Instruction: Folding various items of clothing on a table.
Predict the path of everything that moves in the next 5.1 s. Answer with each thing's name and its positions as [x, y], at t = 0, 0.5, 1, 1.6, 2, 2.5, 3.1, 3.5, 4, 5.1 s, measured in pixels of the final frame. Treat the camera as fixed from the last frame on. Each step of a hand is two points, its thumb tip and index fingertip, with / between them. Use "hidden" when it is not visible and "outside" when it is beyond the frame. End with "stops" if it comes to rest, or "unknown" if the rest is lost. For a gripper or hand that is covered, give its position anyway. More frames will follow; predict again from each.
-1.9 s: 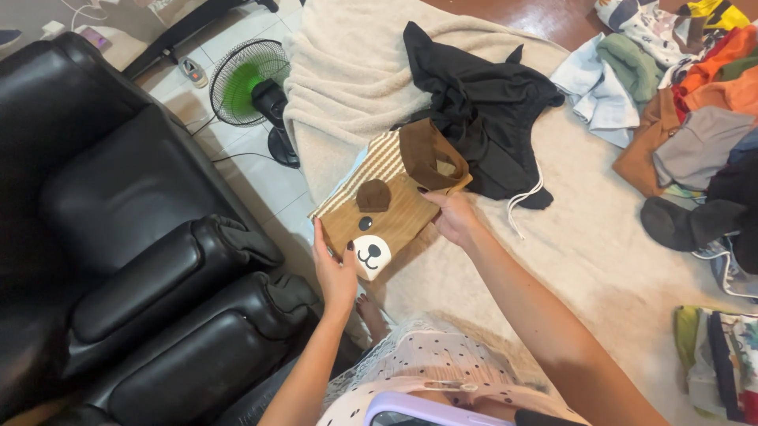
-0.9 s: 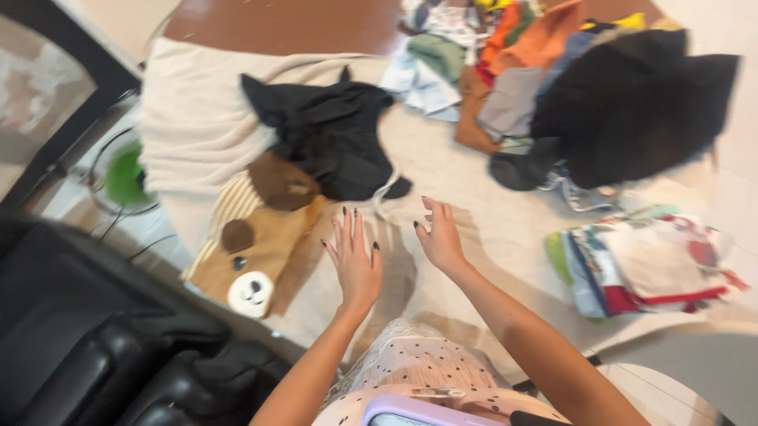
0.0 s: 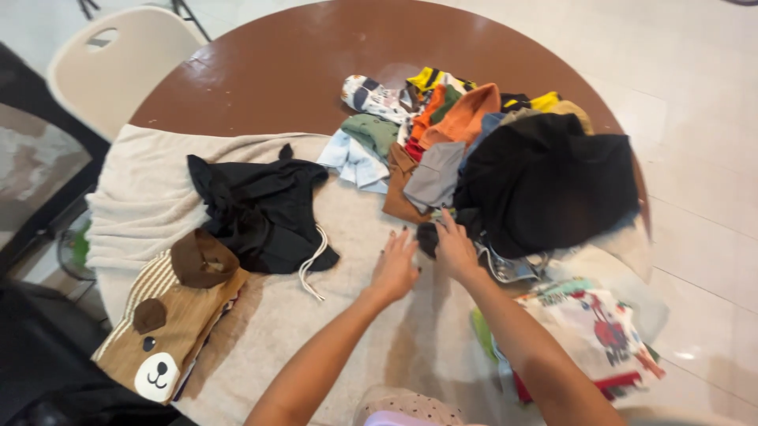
gray camisole top: [435, 174] [435, 174] [399, 288] [356, 321] [348, 326] [349, 354] [362, 380] [363, 351] [351, 341] [365, 319]
left hand: [414, 271]/[414, 240] [423, 278]/[420, 245] [378, 286]/[378, 274] [330, 317]/[314, 289] [326, 332]/[317, 317] [335, 338]/[341, 312] [373, 346]/[374, 332] [352, 309]/[354, 306] [310, 280]/[321, 273] [253, 290]/[259, 289]
right hand: [441, 249]/[437, 223] [446, 232]/[446, 215] [444, 265]/[440, 269] [409, 327]/[409, 314] [371, 357]/[379, 331] [370, 335]/[368, 331] [388, 327]/[383, 332] [426, 307]/[429, 301] [420, 332]/[423, 319] [486, 298]/[487, 295]

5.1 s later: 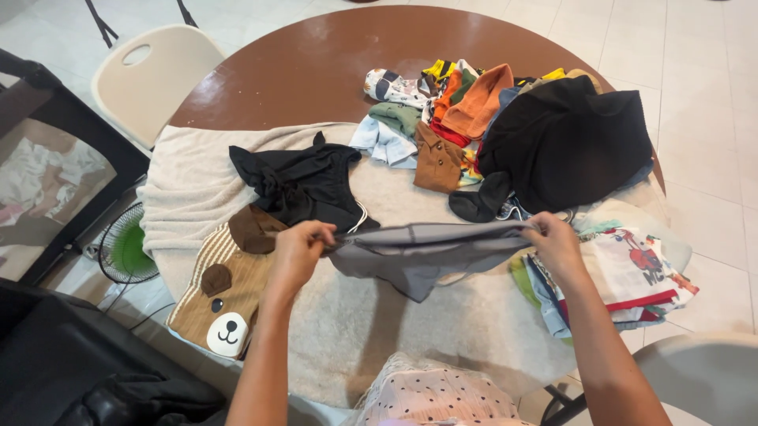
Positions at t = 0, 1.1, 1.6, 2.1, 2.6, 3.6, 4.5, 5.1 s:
gray camisole top: [424, 251] [412, 247] [410, 242] [411, 236] [409, 232] [412, 225] [396, 284] [392, 292]
left hand: [317, 241]/[323, 239] [323, 252]/[331, 235] [304, 219]/[301, 206] [298, 209]/[301, 200] [291, 209]/[296, 209] [305, 223]/[318, 214] [316, 325]/[311, 328] [401, 317]/[395, 287]
right hand: [523, 233]/[523, 231] [517, 203]/[508, 206] [493, 216]/[492, 219] [502, 211]/[504, 211] [520, 205]/[514, 192] [510, 203]/[508, 191] [488, 317]/[487, 307] [412, 321]/[407, 288]

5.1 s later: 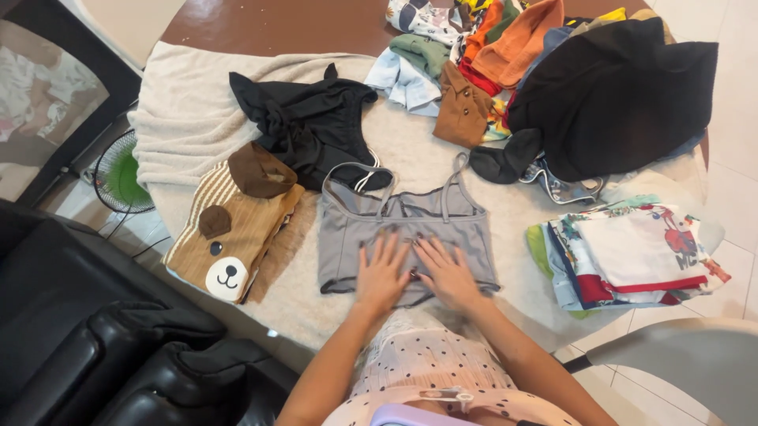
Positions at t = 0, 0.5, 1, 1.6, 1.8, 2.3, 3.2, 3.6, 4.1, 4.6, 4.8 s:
gray camisole top: [405, 245] [405, 245] [405, 245] [410, 251] [450, 249] [467, 249] [487, 190] [468, 263] [475, 259] stops
left hand: [409, 273]/[405, 242] [343, 248]/[319, 226] [375, 255]/[366, 229] [350, 249]/[325, 238] [426, 238]/[414, 217] [457, 277]/[445, 250] [428, 205]/[429, 207] [422, 289]/[414, 290] [470, 278]/[471, 255] [467, 273]/[444, 236] [459, 280]/[438, 235]
right hand: [419, 277]/[418, 245] [462, 251]/[482, 225] [441, 261]/[449, 229] [464, 269]/[474, 237] [475, 256]/[479, 231] [489, 257]/[493, 228] [526, 202]/[517, 196] [501, 283]/[504, 290] [478, 280]/[474, 249] [477, 280]/[482, 239] [482, 283]/[491, 240]

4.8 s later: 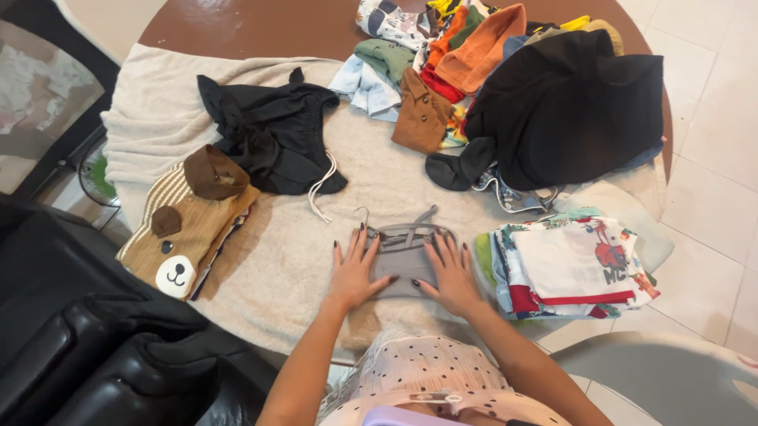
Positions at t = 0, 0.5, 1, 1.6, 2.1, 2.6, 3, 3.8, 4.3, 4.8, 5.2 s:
gray camisole top: [402, 263] [406, 262] [409, 274] [409, 280] [409, 280] [419, 265] [554, 236] [559, 232] [411, 229] [280, 253] [257, 258]
left hand: [394, 279]/[377, 235] [362, 287]/[369, 271] [362, 245]/[361, 234] [409, 293]/[400, 259] [379, 283]/[357, 252] [388, 261]/[376, 251] [504, 237]/[479, 199] [510, 245]/[519, 221] [376, 254]/[372, 233] [255, 289]/[244, 270] [261, 287]/[228, 270]
right hand: [417, 283]/[427, 241] [434, 299]/[431, 272] [449, 245]/[455, 231] [416, 296]/[422, 256] [435, 279]/[461, 245] [444, 262]/[457, 245] [605, 227]/[629, 216] [610, 225]/[631, 209] [453, 210]/[458, 192] [313, 224]/[298, 215] [282, 257]/[268, 229]

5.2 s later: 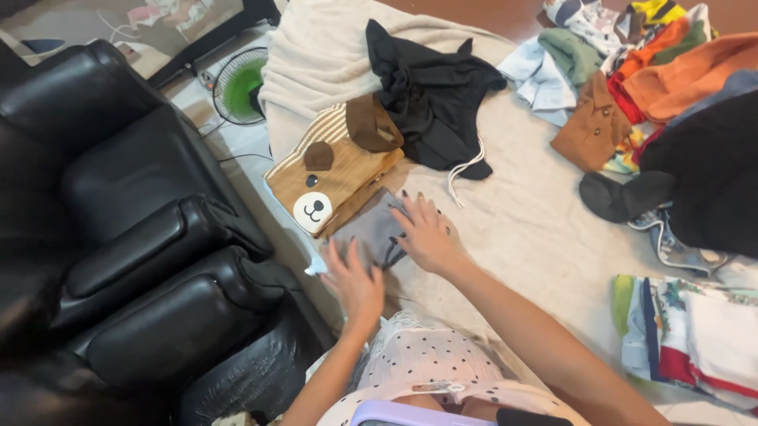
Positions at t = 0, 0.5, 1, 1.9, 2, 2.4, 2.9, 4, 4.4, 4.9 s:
rust-brown buttoned shirt: [591, 125] [591, 125] [591, 125] [591, 125] [591, 125] [591, 125] [591, 125] [523, 216] [472, 228] [471, 223]
left hand: [375, 268]/[351, 241] [394, 269]/[377, 232] [426, 269]/[438, 237] [513, 259]/[524, 222] [515, 260]/[524, 222] [513, 262]/[527, 222] [511, 265]/[527, 215] [500, 201]/[509, 195] [416, 202]/[414, 195] [449, 222]/[460, 194]
right hand: [399, 243]/[394, 210] [400, 256]/[395, 221] [465, 275]/[460, 243] [622, 212]/[640, 199] [617, 216]/[640, 201] [600, 223]/[621, 201] [569, 191]/[574, 178] [532, 245]/[552, 209] [510, 255]/[516, 231] [510, 264]/[517, 253]

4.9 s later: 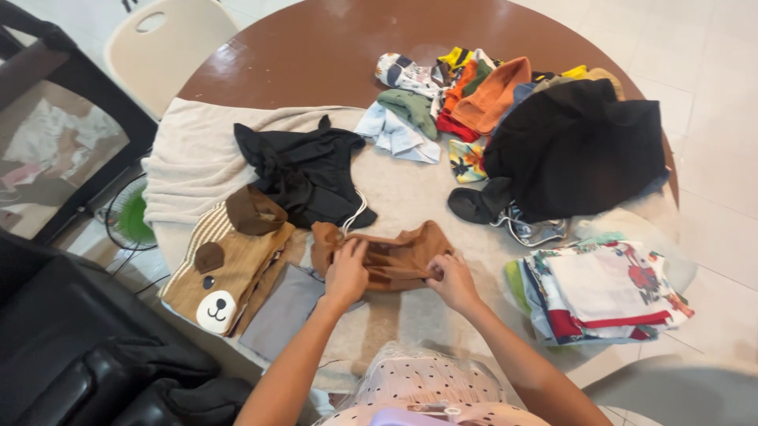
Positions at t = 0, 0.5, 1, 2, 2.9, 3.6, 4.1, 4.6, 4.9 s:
rust-brown buttoned shirt: [385, 258] [451, 275] [437, 195] [433, 265] stops
left hand: [361, 265]/[360, 237] [387, 280]/[390, 266] [368, 201]/[378, 190] [369, 274]/[358, 246] [410, 300]/[396, 266] [419, 332]/[407, 281] [410, 324]/[401, 279] [402, 324]/[400, 280] [400, 321]/[402, 280]
right hand: [429, 282]/[431, 271] [484, 246]/[492, 234] [526, 208]/[528, 203] [472, 295]/[491, 266] [469, 315]/[485, 281] [462, 338]/[463, 295] [449, 329]/[447, 295] stops

